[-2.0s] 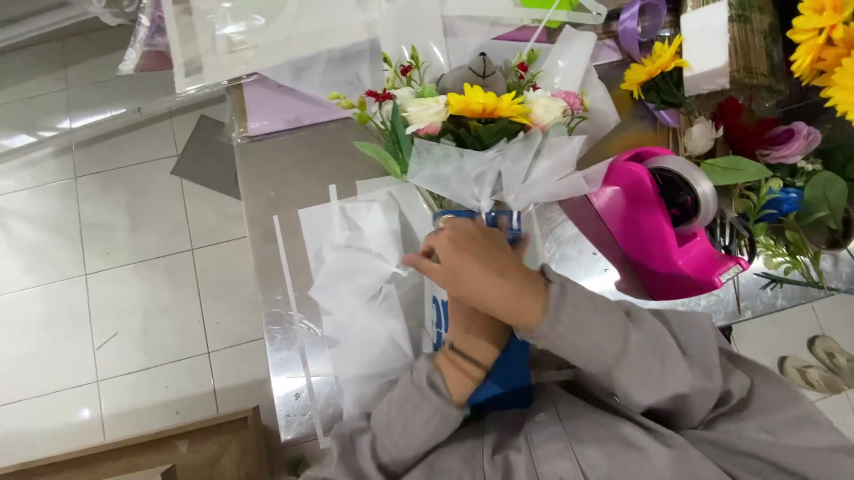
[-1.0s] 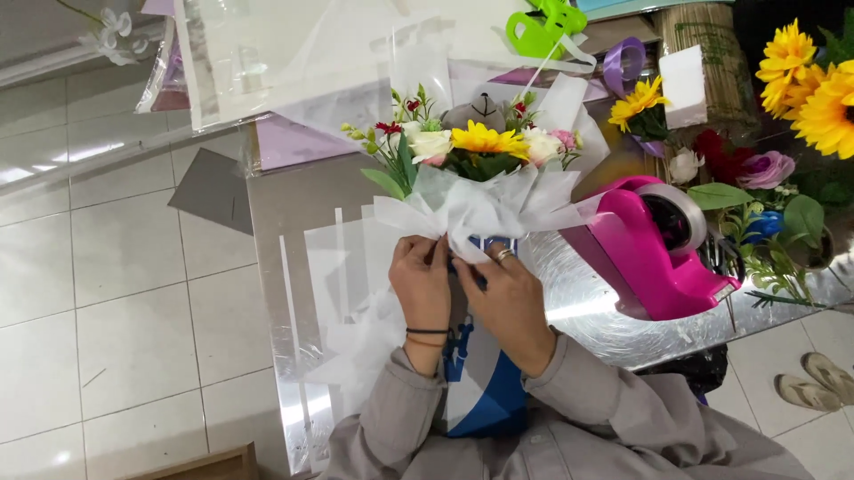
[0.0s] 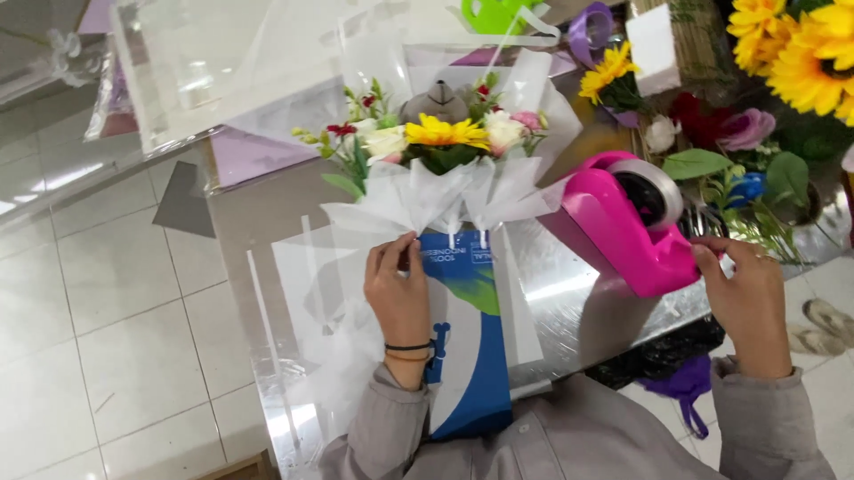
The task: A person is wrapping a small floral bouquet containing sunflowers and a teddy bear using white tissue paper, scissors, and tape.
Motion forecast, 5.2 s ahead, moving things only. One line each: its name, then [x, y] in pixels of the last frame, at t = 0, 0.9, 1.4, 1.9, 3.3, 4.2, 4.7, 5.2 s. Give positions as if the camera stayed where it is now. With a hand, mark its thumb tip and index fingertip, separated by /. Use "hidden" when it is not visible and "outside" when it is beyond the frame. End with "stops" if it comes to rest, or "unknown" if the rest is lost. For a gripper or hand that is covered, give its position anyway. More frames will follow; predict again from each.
folded white tissue paper piece: [340, 333] [340, 333] [340, 333] [340, 333] [509, 214] [502, 182] stops
left hand: [414, 244]/[412, 233] [409, 251]/[409, 231] [406, 257]/[401, 231] [419, 260]/[407, 245] [432, 343]/[422, 326] [473, 241]/[469, 240] [482, 233]/[479, 236] [477, 236]/[480, 227]
right hand: [696, 251]/[699, 244] [506, 278]/[510, 275] [414, 237]/[425, 241] [442, 239]/[463, 231] [496, 256]/[511, 280] [482, 201]/[498, 201] [485, 287]/[476, 266] [699, 235]/[688, 228]

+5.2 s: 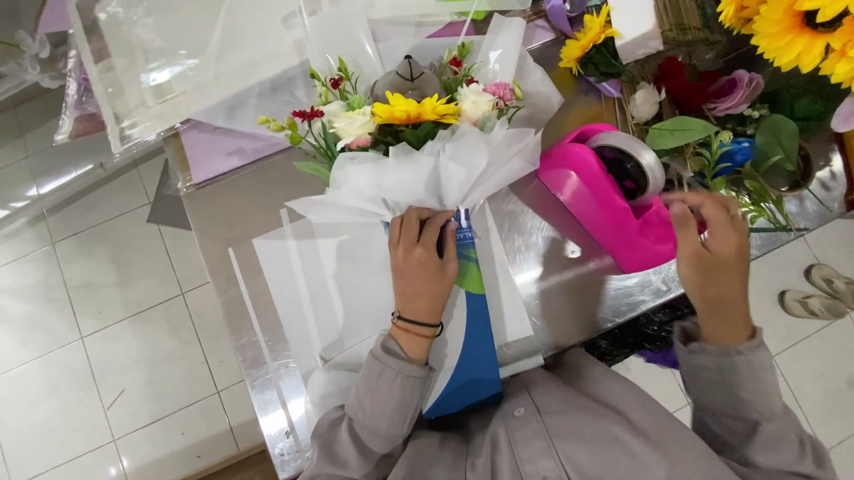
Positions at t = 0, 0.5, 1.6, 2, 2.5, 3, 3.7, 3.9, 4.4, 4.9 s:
folded white tissue paper piece: [460, 167] [460, 165] [463, 168] [465, 163] [482, 162] stops
folded white tissue paper piece: [336, 387] [336, 387] [336, 387] [336, 387] [336, 387] [348, 391] [358, 203] [392, 191] [378, 201] [380, 195]
left hand: [449, 220]/[451, 210] [452, 218]/[451, 208] [445, 224]/[440, 215] [451, 222]/[439, 217] [441, 231]/[431, 219] [249, 345]/[256, 317] [368, 270]/[368, 264] [399, 232]/[395, 232] [419, 244]/[368, 242] [405, 232]/[369, 222]
right hand: [676, 208]/[667, 200] [671, 209]/[670, 224] [444, 212]/[453, 212] [452, 212]/[475, 201] [475, 218]/[477, 212] [319, 347]/[311, 358] [409, 232]/[414, 240] [411, 242]/[420, 243] [391, 218]/[405, 237] [408, 248]/[436, 251]

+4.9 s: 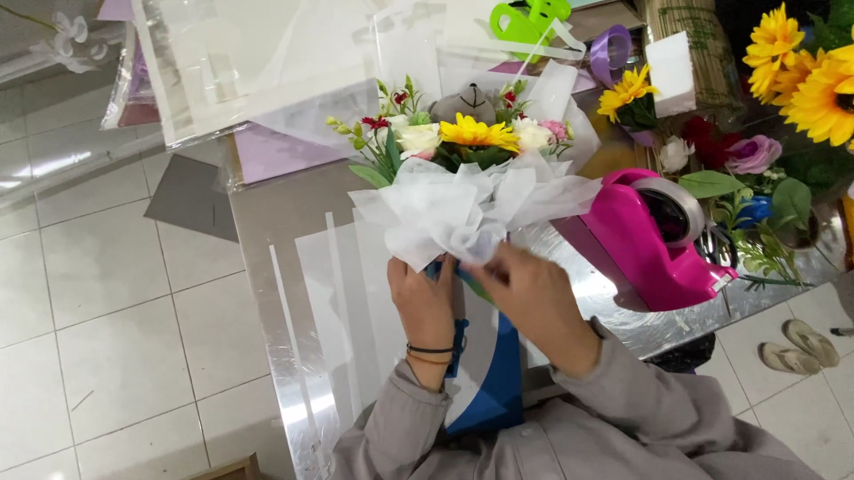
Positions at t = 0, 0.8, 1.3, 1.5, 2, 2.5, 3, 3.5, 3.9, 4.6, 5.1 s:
folded white tissue paper piece: [440, 216] [443, 194] [440, 193] [451, 195] [453, 192] [453, 190] [442, 195] [441, 193] [458, 197] [450, 207] [450, 207]
left hand: [453, 253]/[418, 240] [449, 244]/[446, 243] [451, 243]/[453, 240] [453, 242]/[454, 234] [455, 245]/[451, 239] [452, 241]/[455, 238] [452, 249]/[451, 234] [455, 243]/[430, 216] [441, 241]/[376, 222] [477, 295]/[467, 272] [733, 292]/[750, 338]
right hand: [467, 270]/[491, 274] [469, 231]/[475, 235] [488, 172]/[484, 164] [649, 203]/[665, 185] [725, 270]/[719, 279] [663, 344]/[665, 358] [469, 235]/[494, 171] [457, 236]/[479, 189] [475, 237]/[528, 162] [723, 257]/[716, 253] [780, 332]/[769, 344]

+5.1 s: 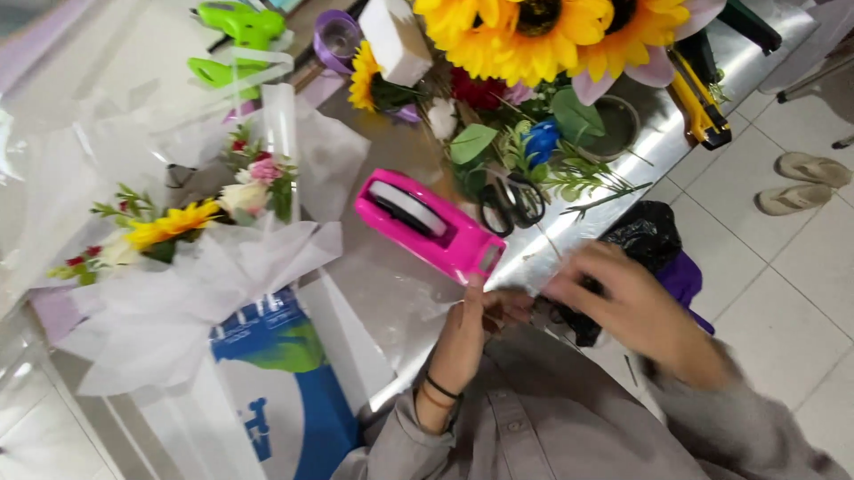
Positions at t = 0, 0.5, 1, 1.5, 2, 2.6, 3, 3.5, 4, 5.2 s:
flower bouquet with teddy bear on a blue and white carton base: [229, 307] [229, 307] [229, 307] [229, 307] [252, 296] [251, 297] [214, 309] [255, 269] [249, 260] [212, 285]
folded white tissue paper piece: [283, 253] [283, 253] [283, 253] [283, 253] [302, 237] [344, 254] [338, 264] hidden hidden hidden
folded white tissue paper piece: [153, 320] [153, 320] [153, 320] [153, 320] [178, 311] [173, 356] [132, 396] [245, 310] [309, 295] [13, 368]
left hand: [468, 277]/[532, 302] [518, 275]/[532, 290] [349, 380]/[358, 370] [192, 345]/[196, 339] [218, 324]/[215, 324] [258, 305]/[242, 300] [222, 320]/[187, 308] [201, 355]/[144, 337] [122, 356]/[161, 311] [214, 300]/[225, 326]
right hand: [550, 289]/[556, 300] [752, 385]/[750, 395] [561, 362]/[581, 354] [292, 300]/[321, 298] [295, 288]/[333, 288] [277, 285]/[304, 278] [276, 282]/[300, 266] [356, 237]/[364, 219] [355, 243]/[353, 220] [60, 348]/outside

